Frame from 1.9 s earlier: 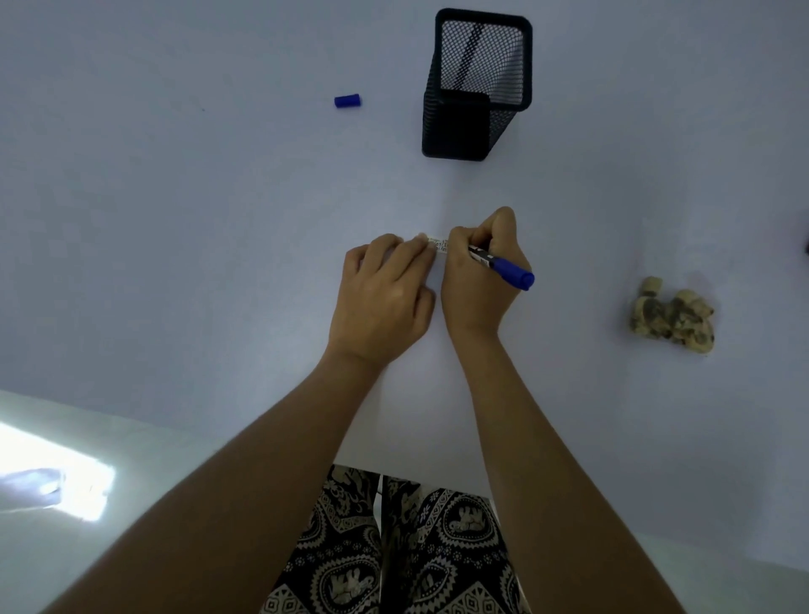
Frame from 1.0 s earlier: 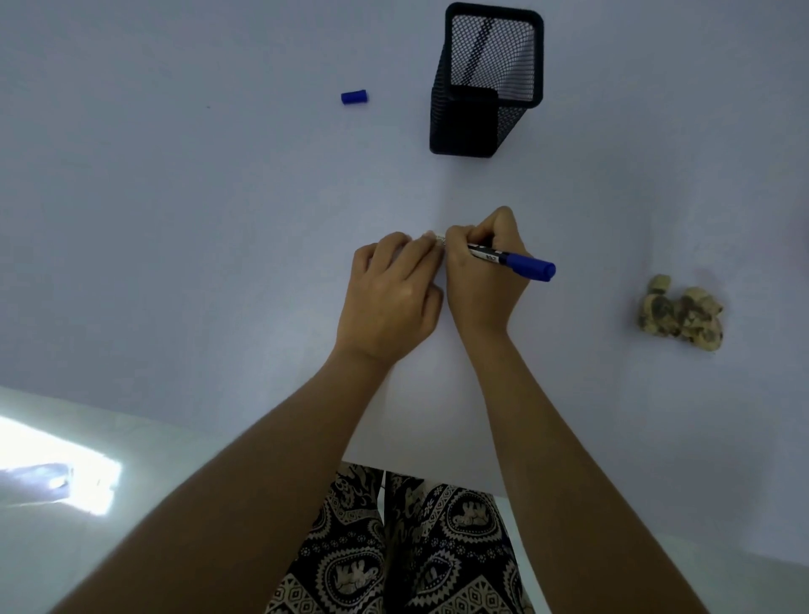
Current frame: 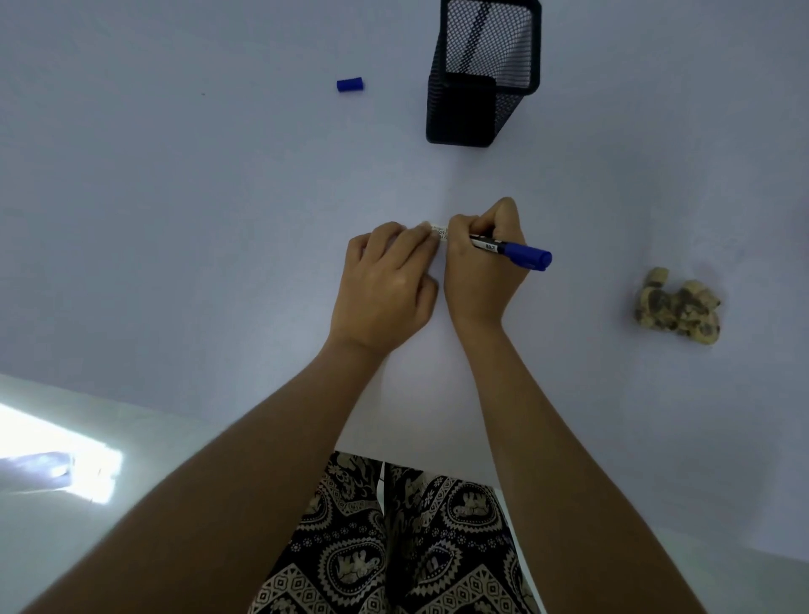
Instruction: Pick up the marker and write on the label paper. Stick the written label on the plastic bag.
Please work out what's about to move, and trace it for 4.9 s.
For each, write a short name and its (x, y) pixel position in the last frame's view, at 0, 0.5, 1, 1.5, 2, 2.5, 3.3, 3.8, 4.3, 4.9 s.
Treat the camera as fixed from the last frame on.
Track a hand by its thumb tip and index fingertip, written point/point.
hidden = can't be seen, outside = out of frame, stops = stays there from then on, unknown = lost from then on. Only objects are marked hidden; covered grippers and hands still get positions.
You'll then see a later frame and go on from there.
blue marker pen: (502, 248) (502, 248) (574, 240) (666, 278) (652, 207) (650, 119) hidden outside (544, 17) (505, 31)
small blue marker cap: (350, 85) (350, 85) (350, 85) (350, 85) (350, 85) outside hidden hidden hidden hidden
left hand: (422, 271)/(427, 237) (422, 270)/(427, 237) (419, 269)/(428, 236) (416, 240)/(430, 237) (349, 81)/(341, 40) outside unknown
right hand: (464, 220)/(476, 233) (476, 221)/(482, 235) (516, 218)/(536, 232) (585, 258)/(634, 275) (613, 158)/(590, 166) (597, 26)/outside unknown

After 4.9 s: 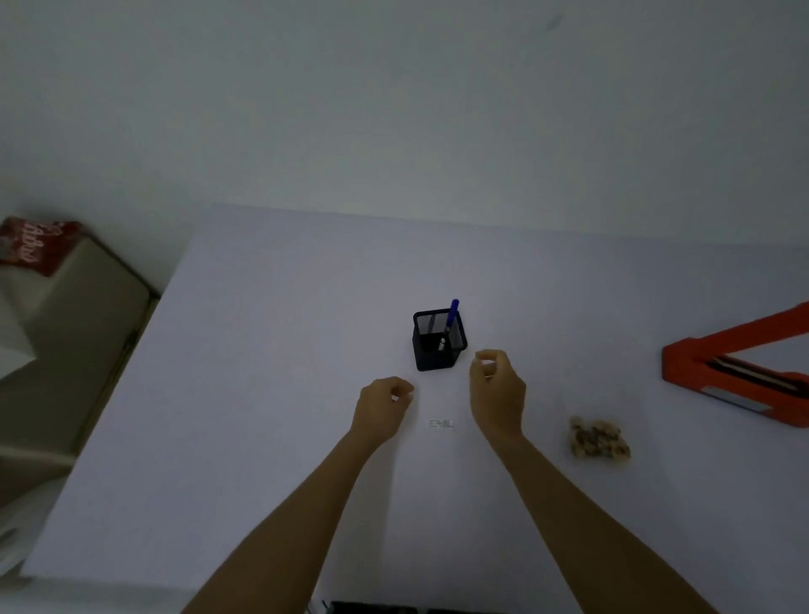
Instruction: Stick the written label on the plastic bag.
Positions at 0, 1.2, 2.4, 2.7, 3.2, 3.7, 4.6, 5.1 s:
small white written label: (441, 423) (439, 434) (452, 395) (447, 390) hidden hidden (468, 384) (465, 380)
left hand: (407, 393)/(409, 388) (445, 433)/(435, 429) (441, 403)/(443, 400) (432, 398)/(430, 392) (457, 385)/(458, 384) (448, 394)/(446, 388) (465, 376)/(467, 372) (488, 408)/(479, 396)
right hand: (480, 362)/(478, 356) (464, 472)/(456, 433) (494, 398)/(489, 401) (493, 405)/(488, 407) (494, 405)/(490, 407) (480, 403)/(476, 404) (481, 385)/(475, 384) (481, 388)/(475, 389)

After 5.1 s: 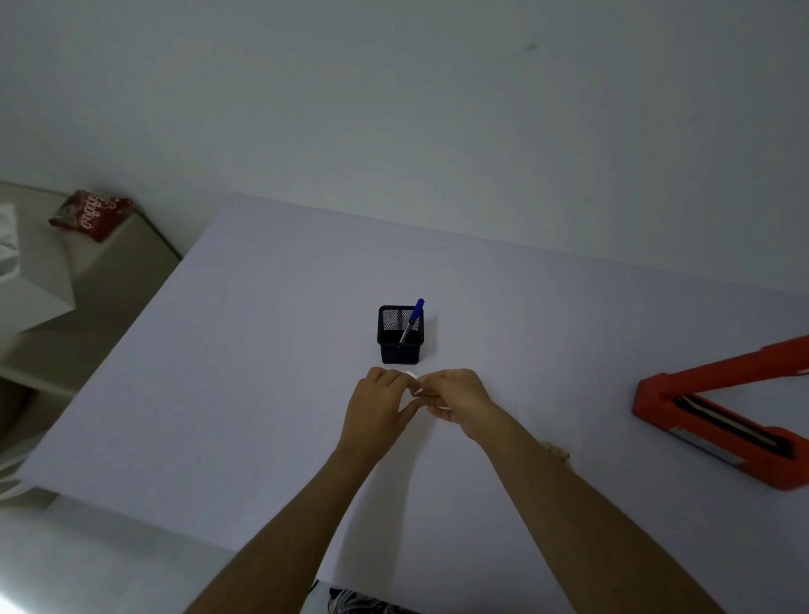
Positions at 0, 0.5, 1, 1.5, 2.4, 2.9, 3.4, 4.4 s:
small white written label: (411, 376) (408, 393) (370, 405) (377, 371) (550, 405) (554, 422) stops
white label backing strip: hidden (412, 398) (400, 440) stops
left hand: (421, 404)/(414, 391) (398, 385)/(397, 385) (356, 394)/(357, 398) (369, 378)/(374, 376) (527, 402)/(531, 406) (542, 406)/(537, 408) (534, 421)/(535, 420) (536, 417)/(538, 417)
right hand: (419, 384)/(415, 385) (421, 397)/(415, 399) (401, 430)/(411, 445) (380, 370)/(377, 375) (566, 407)/(560, 410) (564, 424)/(564, 426) (560, 428)/(559, 427) (561, 432)/(563, 438)

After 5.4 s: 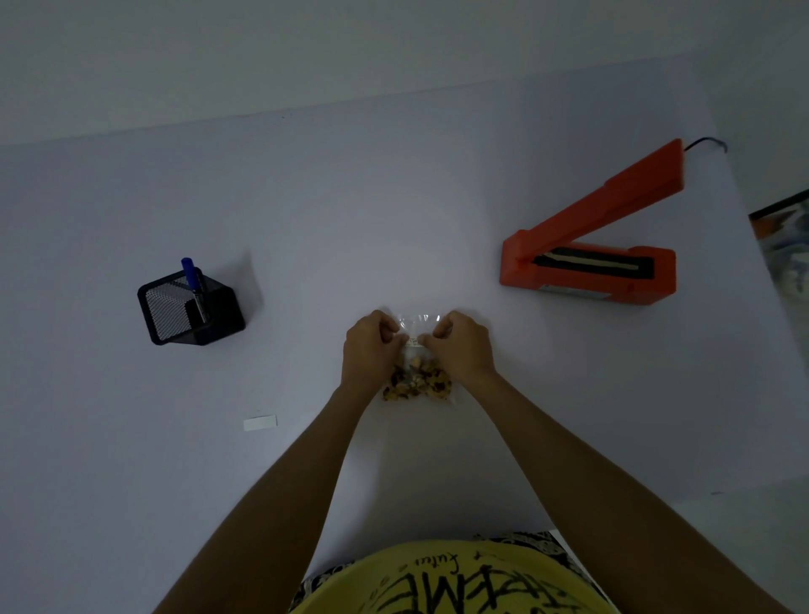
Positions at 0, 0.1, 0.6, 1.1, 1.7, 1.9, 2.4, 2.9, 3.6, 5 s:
small white written label: (413, 341) (415, 341) (416, 342) (416, 342) (351, 212) stops
left hand: (406, 334)/(396, 332) (401, 332)/(396, 331) (405, 334)/(395, 331) (406, 335)/(393, 329) (398, 336)/(393, 329) (415, 369)/(404, 345) (407, 373)/(393, 347) (406, 390)/(388, 359) (378, 355)/(364, 337) (503, 304)/(499, 268)
right hand: (420, 337)/(436, 338) (430, 339)/(438, 337) (432, 338)/(441, 338) (427, 339)/(442, 338) (436, 341)/(433, 331) (422, 369)/(418, 336) (423, 376)/(419, 337) (442, 401)/(445, 356) (416, 354)/(418, 320) (652, 325)/(670, 302)

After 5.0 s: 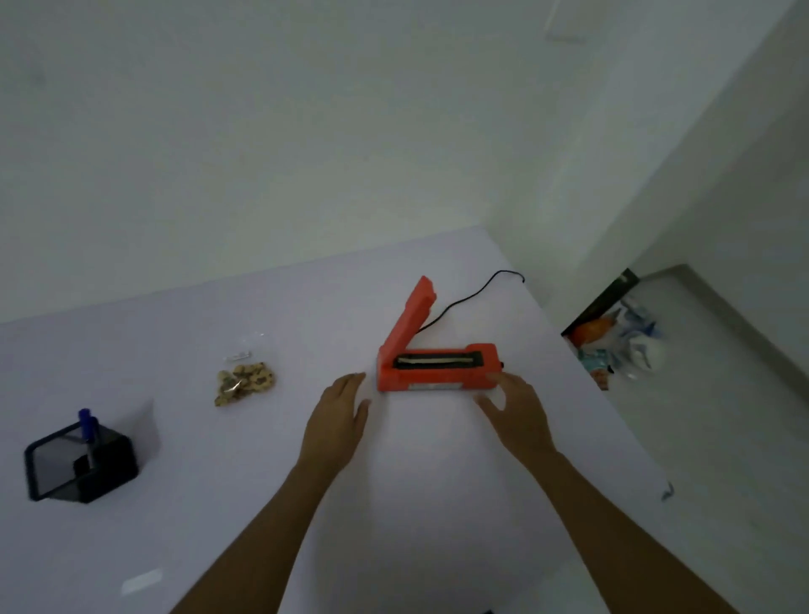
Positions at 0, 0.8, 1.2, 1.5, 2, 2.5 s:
red heat sealer: (437, 360) (444, 352) (443, 354) (440, 354) (397, 312) (381, 294)
left hand: (365, 400)/(360, 374) (410, 346)/(395, 334) (398, 356)/(393, 343) (390, 372)/(389, 344) (349, 332)/(344, 309) (334, 308)/(329, 289)
right hand: (477, 396)/(488, 378) (488, 359)/(485, 333) (488, 356)/(487, 339) (489, 361)/(488, 340) (442, 314)/(442, 293) (425, 297)/(427, 278)

